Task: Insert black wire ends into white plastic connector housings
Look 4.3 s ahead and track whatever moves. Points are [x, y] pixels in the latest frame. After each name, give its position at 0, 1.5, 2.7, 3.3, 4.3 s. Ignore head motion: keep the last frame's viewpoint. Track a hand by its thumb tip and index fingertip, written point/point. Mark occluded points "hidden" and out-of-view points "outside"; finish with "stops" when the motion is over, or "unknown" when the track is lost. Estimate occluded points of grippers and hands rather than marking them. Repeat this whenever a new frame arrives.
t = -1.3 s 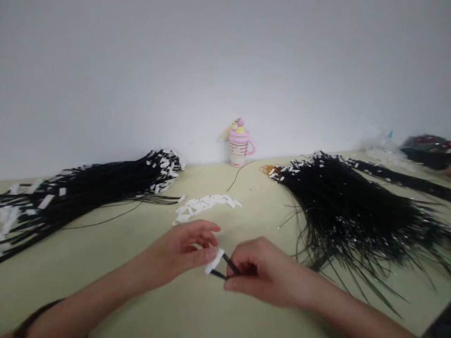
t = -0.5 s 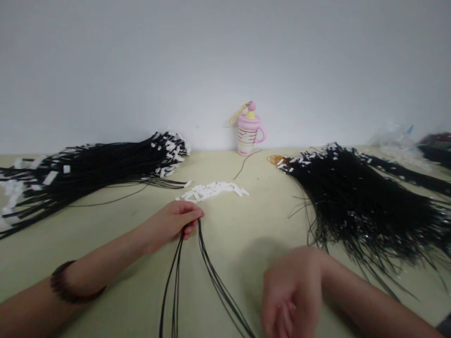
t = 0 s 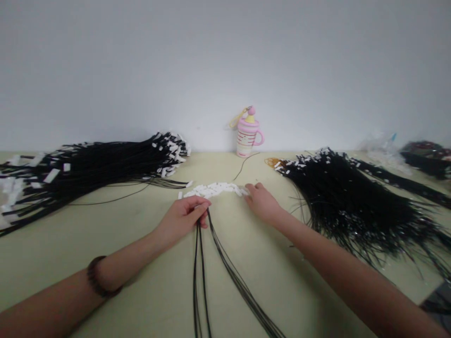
black wire bundle with white connectors: [210, 235] [224, 273] [222, 270] [221, 264] [215, 249]
white plastic connector housing: hidden [244, 230] [238, 238] [235, 229] [228, 219]
left hand: [214, 204]/[213, 209] [229, 245]/[232, 251] [235, 239]/[231, 251] [230, 232]/[229, 240] [222, 221]/[222, 229]
right hand: [248, 197]/[247, 192] [239, 228]/[243, 224] [232, 238]/[242, 236] [226, 241]/[224, 253] [292, 209]/[289, 213]

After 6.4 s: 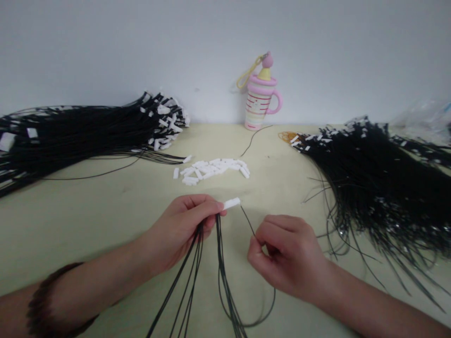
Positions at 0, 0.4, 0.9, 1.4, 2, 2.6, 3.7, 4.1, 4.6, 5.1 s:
black wire bundle with white connectors: [214, 246] [215, 249] [215, 250] [216, 255] [217, 258] [218, 260] [216, 259] [208, 287] [216, 260] [214, 251]
white plastic connector housing: [232, 203] [233, 205] [234, 206] [236, 212] [238, 216] [240, 218] [238, 215] [243, 247] [238, 215] [234, 207]
left hand: [226, 206]/[215, 223] [228, 208]/[219, 223] [228, 208]/[222, 224] [231, 215]/[224, 229] [232, 218]/[223, 235] [233, 220]/[225, 238] [232, 217]/[224, 235] [232, 244]/[219, 259] [232, 219]/[228, 234] [230, 210]/[224, 224]
right hand: [259, 243]/[269, 259] [254, 244]/[265, 263] [259, 249]/[266, 268] [252, 233]/[259, 248] [252, 240]/[254, 250] [251, 237]/[250, 246] [251, 231]/[241, 234] [255, 211]/[244, 213] [233, 259]/[229, 260] [295, 177]/[296, 177]

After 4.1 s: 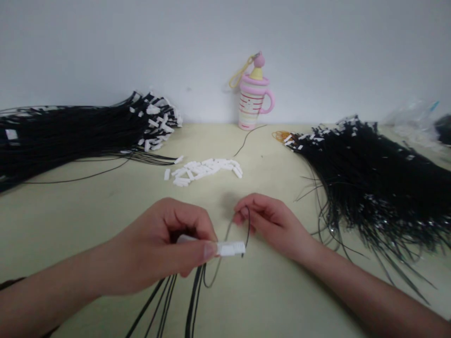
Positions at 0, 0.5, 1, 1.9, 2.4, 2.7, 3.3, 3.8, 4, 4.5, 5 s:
black wire bundle with white connectors: [193, 291] [205, 263] [203, 253] [202, 249] [203, 250] [203, 251] [201, 258] [194, 248] [182, 292] [203, 259] [207, 254]
white plastic connector housing: [230, 249] [229, 216] [224, 208] [222, 204] [222, 203] [223, 205] [225, 213] [216, 192] [223, 256] [228, 213] [229, 207]
left hand: [219, 246]/[205, 261] [222, 220]/[218, 235] [220, 211]/[214, 225] [218, 206]/[217, 217] [218, 206]/[216, 218] [218, 210]/[214, 222] [220, 216]/[214, 231] [209, 199]/[201, 214] [208, 245]/[197, 257] [221, 216]/[215, 231] [223, 211]/[214, 229]
right hand: [245, 212]/[235, 214] [222, 261]/[219, 262] [283, 177]/[284, 177] [248, 224]/[252, 236] [246, 225]/[253, 239] [248, 229]/[251, 240] [241, 232]/[237, 240] [237, 226]/[231, 226] [240, 216]/[231, 218] [228, 246]/[237, 258] [219, 244]/[223, 260]

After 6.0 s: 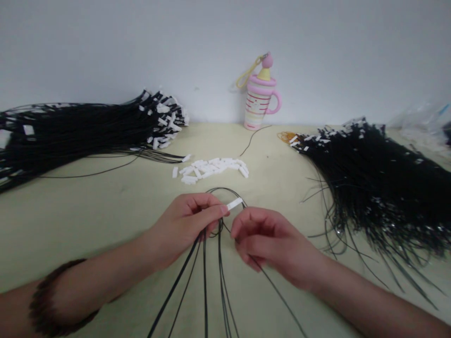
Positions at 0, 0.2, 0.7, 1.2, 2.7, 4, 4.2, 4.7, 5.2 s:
black wire bundle with white connectors: [213, 248] [210, 243] [208, 244] [207, 242] [211, 261] [198, 309] [206, 275] [213, 252] [212, 248]
white plastic connector housing: [234, 204] [231, 199] [227, 196] [226, 195] [239, 218] [243, 294] [241, 237] [236, 205] [232, 200]
left hand: [229, 207]/[221, 225] [225, 202]/[224, 214] [223, 201]/[220, 213] [222, 200]/[217, 213] [233, 222]/[226, 236] [227, 277]/[214, 280] [232, 237]/[224, 249] [229, 208]/[224, 222] [227, 204]/[220, 221]
right hand: [242, 250]/[238, 239] [325, 183]/[311, 190] [323, 160]/[318, 162] [261, 227]/[272, 244] [251, 233]/[254, 241] [248, 223]/[238, 221] [265, 197]/[254, 188] [226, 245]/[230, 263] [240, 234]/[234, 237]

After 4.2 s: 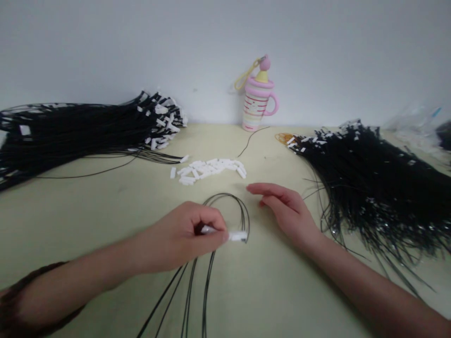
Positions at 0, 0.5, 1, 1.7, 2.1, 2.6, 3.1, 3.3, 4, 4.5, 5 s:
black wire bundle with white connectors: [202, 274] [209, 252] [208, 248] [204, 242] [204, 242] [204, 243] [205, 245] [205, 254] [204, 253] [191, 278] [208, 250]
white plastic connector housing: [237, 237] [232, 205] [228, 201] [224, 196] [224, 197] [225, 198] [227, 201] [230, 211] [229, 208] [229, 253] [234, 205]
left hand: [228, 237]/[220, 249] [225, 208]/[221, 222] [223, 204]/[217, 221] [220, 199]/[218, 211] [219, 200]/[218, 211] [219, 202]/[218, 214] [222, 206]/[215, 220] [226, 214]/[218, 227] [224, 209]/[218, 223] [214, 250]/[208, 258] [227, 209]/[223, 223]
right hand: [262, 197]/[250, 189] [223, 245]/[226, 263] [235, 233]/[230, 236] [333, 161]/[330, 169] [247, 227]/[257, 243] [247, 221]/[250, 238] [245, 221]/[250, 237] [245, 226]/[246, 234] [242, 225]/[237, 228] [248, 210]/[240, 204] [240, 237]/[243, 244]

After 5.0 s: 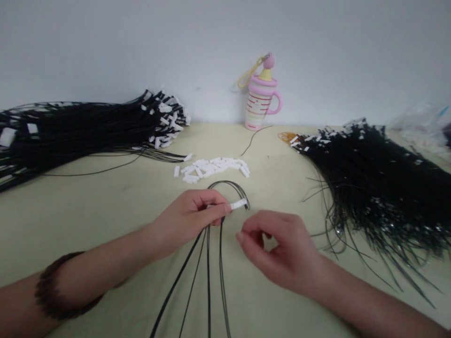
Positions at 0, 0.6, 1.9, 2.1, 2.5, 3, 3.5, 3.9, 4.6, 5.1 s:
black wire bundle with white connectors: [213, 248] [214, 243] [208, 240] [206, 237] [206, 237] [206, 236] [206, 236] [205, 236] [210, 258] [210, 256]
white plastic connector housing: [238, 204] [233, 194] [228, 192] [226, 191] [225, 190] [225, 190] [225, 190] [225, 192] [239, 215] [238, 212]
left hand: [231, 208]/[227, 221] [228, 197]/[221, 214] [223, 194]/[223, 206] [223, 194]/[222, 206] [221, 194]/[220, 204] [221, 194]/[221, 204] [220, 193]/[221, 203] [221, 195]/[220, 206] [232, 218]/[225, 232] [231, 216]/[226, 229]
right hand: [245, 236]/[247, 242] [232, 236]/[234, 252] [327, 157]/[320, 148] [265, 203]/[265, 209] [256, 225]/[261, 241] [254, 224]/[259, 238] [254, 224]/[258, 239] [253, 225]/[254, 237] [250, 230]/[247, 238] [250, 228]/[245, 234]

